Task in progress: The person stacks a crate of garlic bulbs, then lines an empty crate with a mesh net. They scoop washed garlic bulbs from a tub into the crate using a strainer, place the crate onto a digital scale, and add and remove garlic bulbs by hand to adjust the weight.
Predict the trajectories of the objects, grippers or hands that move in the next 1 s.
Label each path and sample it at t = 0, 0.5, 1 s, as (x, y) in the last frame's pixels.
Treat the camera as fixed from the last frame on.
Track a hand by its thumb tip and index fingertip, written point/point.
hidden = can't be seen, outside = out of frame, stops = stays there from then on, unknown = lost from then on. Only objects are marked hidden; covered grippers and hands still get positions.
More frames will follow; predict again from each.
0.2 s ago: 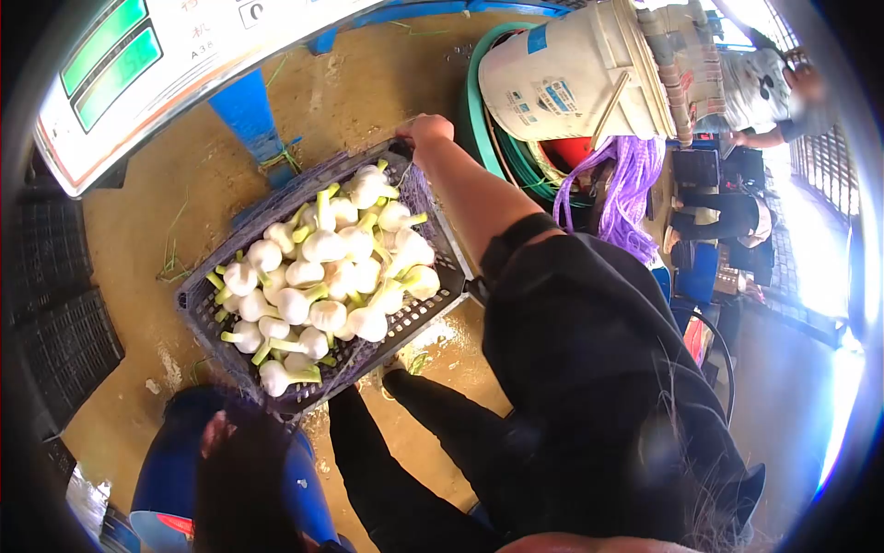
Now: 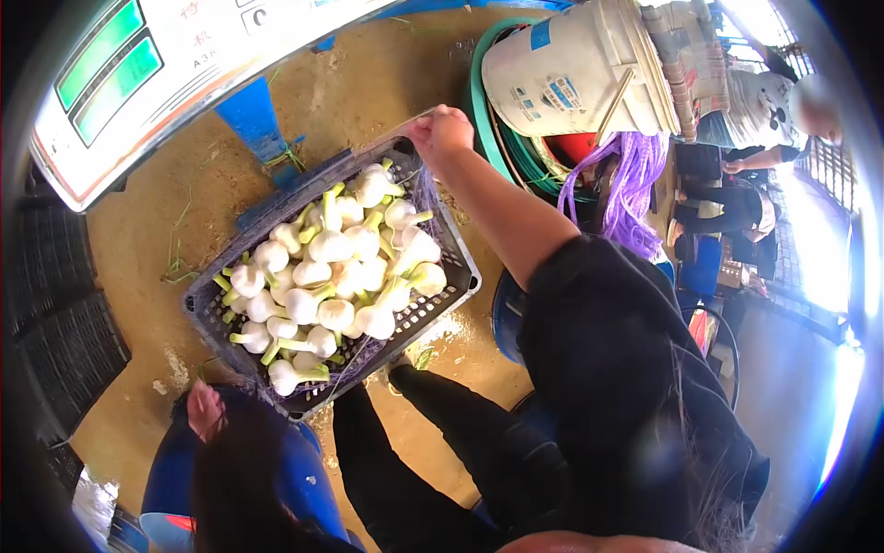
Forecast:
purple mesh net lining: (334, 276) (308, 294) (278, 313)
left hand: (190, 383)/(191, 375) (183, 280)/(191, 288) (143, 322)/(153, 321)
right hand: (439, 106)/(433, 109) (434, 260)/(433, 250) (427, 289)/(426, 280)

